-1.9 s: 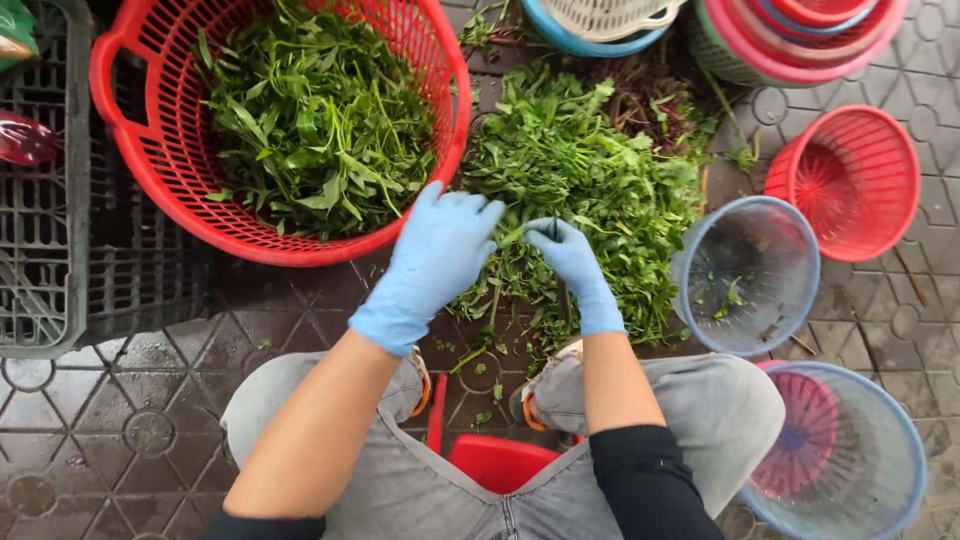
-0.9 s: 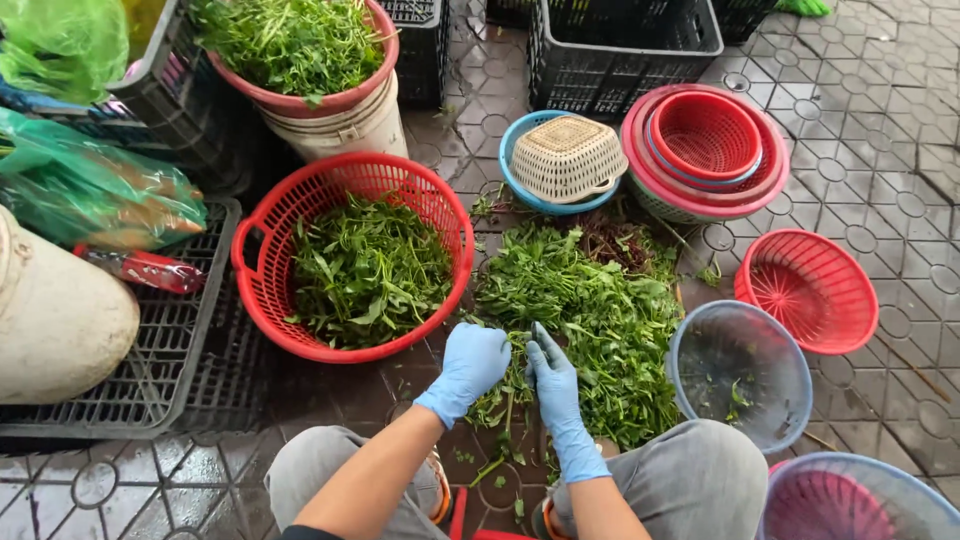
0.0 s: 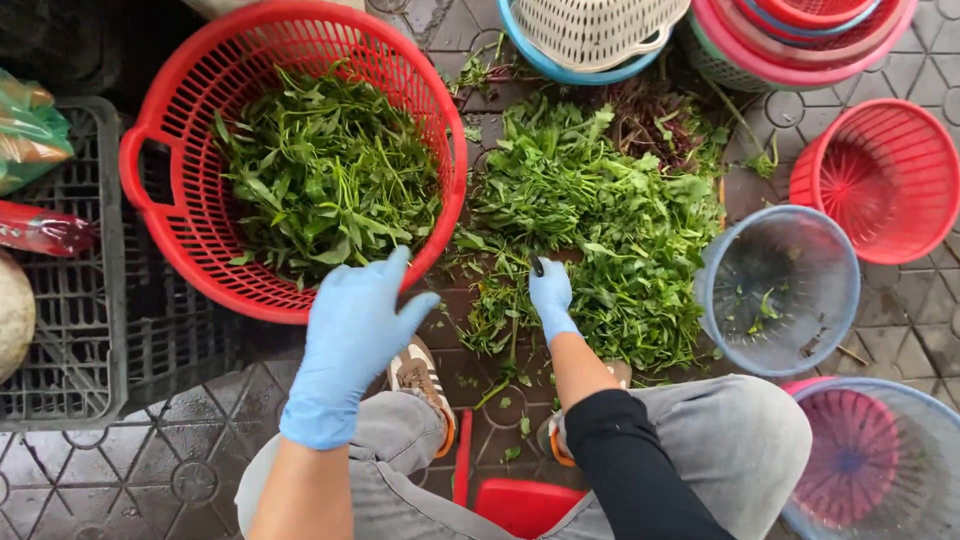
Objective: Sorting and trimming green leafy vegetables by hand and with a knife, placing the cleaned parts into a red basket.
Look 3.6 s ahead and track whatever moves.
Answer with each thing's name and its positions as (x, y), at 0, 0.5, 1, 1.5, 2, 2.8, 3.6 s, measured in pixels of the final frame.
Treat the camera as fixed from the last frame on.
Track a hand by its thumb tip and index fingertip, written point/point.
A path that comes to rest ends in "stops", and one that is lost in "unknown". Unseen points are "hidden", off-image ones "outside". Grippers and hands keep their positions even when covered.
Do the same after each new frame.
small knife with dark blade: (538, 270) (562, 281) (583, 369) (571, 349) (548, 357) (573, 342) (536, 282)
leafy green sprig: hidden (504, 273) (538, 290) (541, 322) (377, 215) hidden hidden
left hand: (430, 299)/(404, 252) (484, 289)/(483, 271) (514, 296)/(505, 295) (522, 331)/(516, 341) (380, 250)/(313, 194) (454, 305)/(442, 259) (470, 312)/(459, 262)
right hand: (528, 267)/(531, 262) (538, 286)/(542, 275) (591, 311)/(567, 291) (589, 294)/(571, 296) (584, 290)/(587, 292) (502, 333)/(510, 334) (570, 222)/(567, 240)

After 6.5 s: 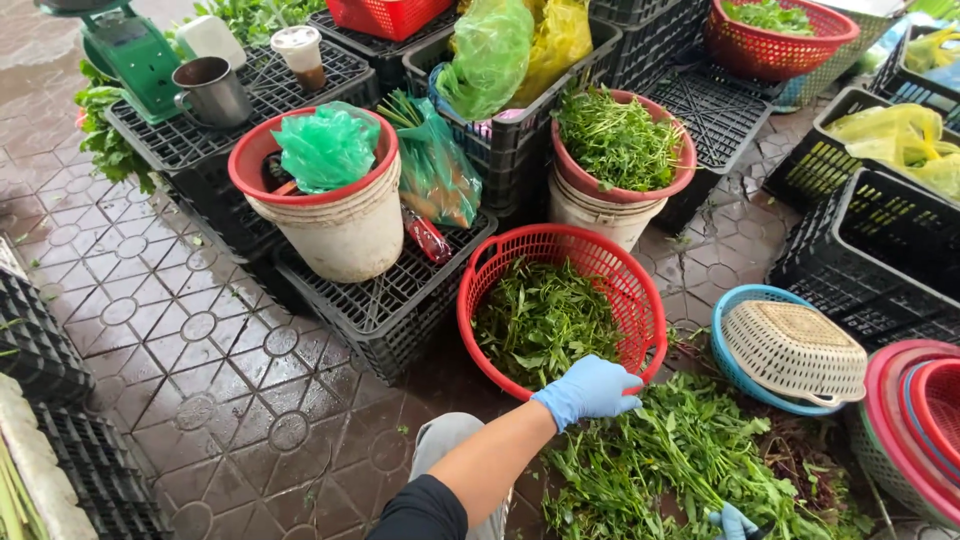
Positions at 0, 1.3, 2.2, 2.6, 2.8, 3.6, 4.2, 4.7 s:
small knife with dark blade: hidden outside outside (641, 508) (679, 514) outside outside outside
leafy green sprig: hidden (687, 484) (637, 388) hidden hidden hidden hidden hidden
leafy green sprig: hidden hidden hidden (625, 477) (633, 447) (664, 477) (677, 501) (671, 525)
left hand: (640, 404)/(628, 394) (661, 467)/(664, 463) (603, 392)/(607, 382) (605, 395)/(605, 357) (617, 410)/(625, 388) (626, 465)/(637, 461) (642, 487)/(641, 483) (653, 517)/(657, 517)

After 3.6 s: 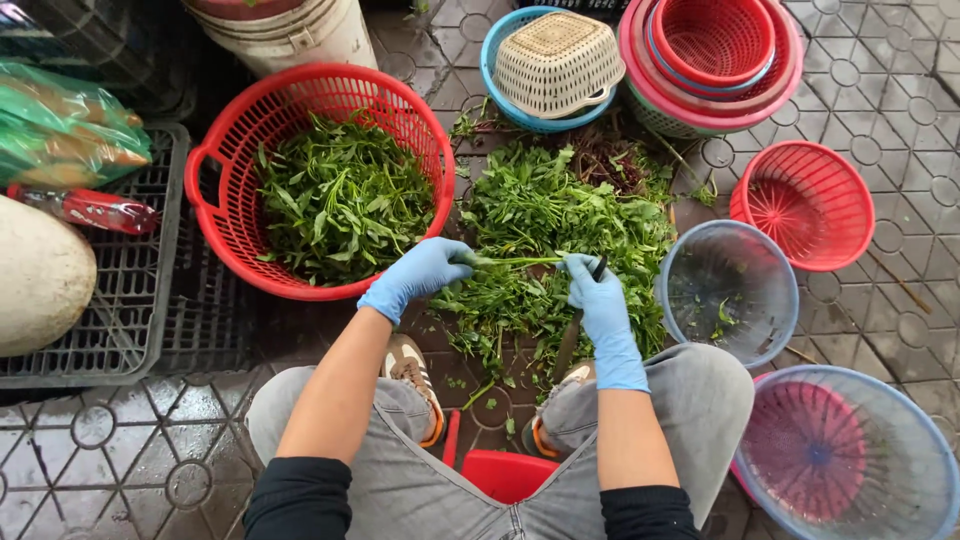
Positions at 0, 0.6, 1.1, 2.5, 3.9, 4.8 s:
small knife with dark blade: (581, 312) (547, 308) (544, 318) (497, 271) (532, 327) (529, 317)
leafy green sprig: (502, 261) (525, 268) (532, 288) hidden hidden hidden
left hand: (469, 276)/(477, 264) (495, 280)/(493, 276) (513, 296)/(515, 294) (442, 258)/(432, 226) (491, 298)/(486, 297) (449, 272)/(438, 257)
right hand: (577, 257)/(566, 259) (558, 261)/(555, 263) (560, 266)/(553, 270) (487, 278)/(492, 274) (542, 259)/(537, 252) (506, 301)/(512, 306)

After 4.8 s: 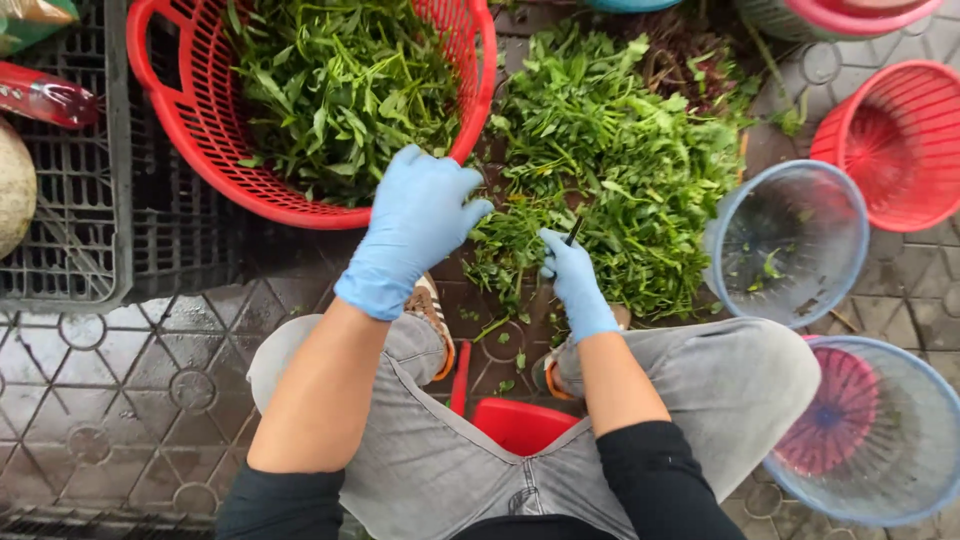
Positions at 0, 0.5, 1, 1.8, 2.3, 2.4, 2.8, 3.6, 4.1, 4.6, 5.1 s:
small knife with dark blade: (564, 255) (587, 264) (573, 295) (573, 259) (594, 283) (580, 297) (585, 268) (558, 229) (581, 235) (594, 247) (598, 284)
leafy green sprig: (518, 228) (553, 230) hidden hidden hidden hidden hidden hidden hidden hidden hidden
leafy green sprig: hidden hidden hidden (532, 225) (576, 235) (561, 236) (555, 226) hidden hidden hidden hidden
leafy green sprig: hidden hidden hidden hidden hidden hidden hidden hidden (520, 221) (549, 237) (570, 208)
left hand: (489, 212)/(477, 191) (540, 227)/(540, 223) (457, 151)/(422, 117) (521, 206)/(531, 191) (563, 232)/(561, 235) (549, 231)/(541, 223) (544, 233)/(538, 233) (401, 133)/(347, 84) (480, 192)/(465, 156) (529, 266)/(533, 224) (547, 216)/(554, 206)
right hand: (540, 235)/(545, 241) (614, 228)/(562, 219) (607, 227)/(600, 234) (528, 250)/(537, 244) (591, 230)/(588, 234) (638, 223)/(614, 227) (592, 227)/(579, 208) (544, 232)/(547, 226) (560, 223)/(562, 229) (568, 228)/(572, 241) (623, 227)/(618, 242)

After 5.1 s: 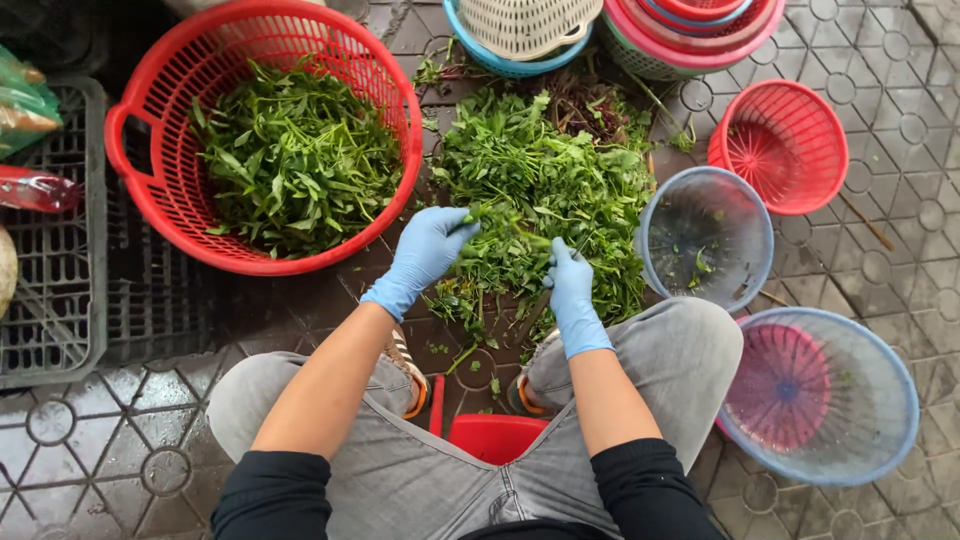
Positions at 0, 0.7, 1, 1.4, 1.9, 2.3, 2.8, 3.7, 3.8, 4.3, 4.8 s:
small knife with dark blade: (543, 293) (533, 272) (515, 289) (510, 335) (499, 332) (536, 255) (525, 289) (518, 259) (513, 253) (519, 256) (538, 281)
leafy green sprig: (502, 226) (503, 242) (499, 259) hidden hidden hidden hidden hidden hidden hidden hidden
leafy green sprig: hidden hidden hidden hidden (469, 303) (490, 256) (488, 247) hidden hidden hidden hidden
leafy green sprig: hidden hidden hidden hidden hidden hidden hidden hidden hidden (472, 253) (491, 232)
left hand: (481, 233)/(485, 223) (497, 240)/(486, 234) (488, 241)/(488, 243) (397, 176)/(341, 125) (439, 245)/(420, 210) (482, 283)/(468, 249) (459, 259)/(463, 254) (366, 211)/(320, 160) (400, 260)/(379, 219) (457, 304)/(452, 283) (473, 244)/(467, 245)
right hand: (554, 238)/(552, 252) (563, 226)/(512, 230) (524, 237)/(516, 236) (506, 278)/(503, 279) (478, 292)/(484, 290) (506, 241)/(511, 239) (514, 252)/(512, 229) (510, 254)/(507, 250) (501, 249)/(505, 248) (497, 245)/(500, 248) (554, 225)/(515, 230)

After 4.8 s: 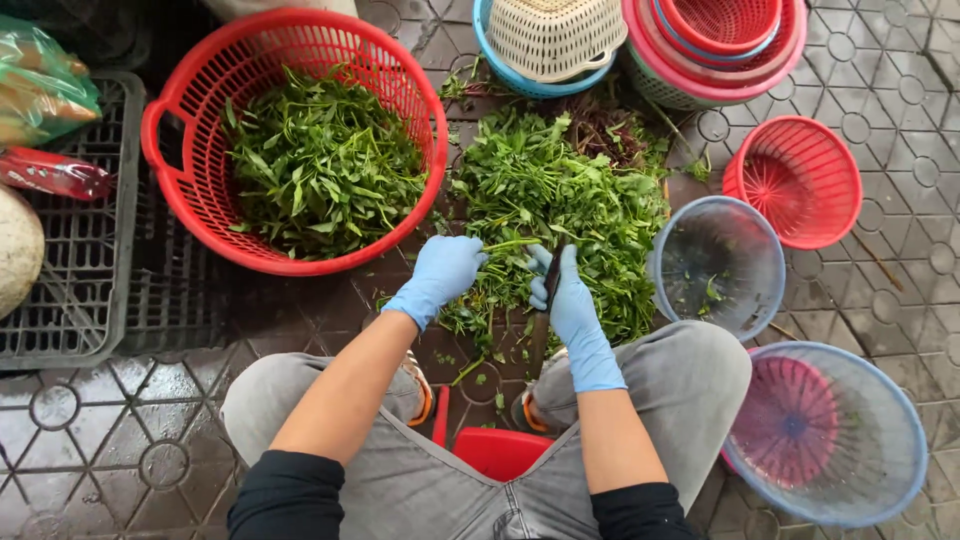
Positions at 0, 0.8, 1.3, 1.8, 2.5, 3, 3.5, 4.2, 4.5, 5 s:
small knife with dark blade: (547, 297) (518, 279) (515, 280) (547, 280) (527, 293) (538, 298) (527, 284) (542, 269) (532, 293) (540, 267)
leafy green sprig: hidden hidden (486, 270) (511, 262) (507, 259) (467, 224) hidden hidden hidden hidden
left hand: (485, 256)/(479, 256) (404, 203)/(368, 159) (439, 251)/(426, 218) (489, 263)/(488, 255) (495, 266)/(496, 269) (447, 246)/(438, 232) (415, 233)/(386, 189) (451, 269)/(437, 232) (433, 261)/(417, 222) (461, 262)/(459, 234)
right hand: (568, 244)/(528, 245) (505, 279)/(508, 272) (500, 280)/(507, 277) (522, 278)/(527, 268) (527, 266)/(525, 242) (574, 239)/(560, 250) (507, 269)/(505, 259) (530, 268)/(532, 267) (504, 275)/(505, 273) (516, 270)/(521, 268)

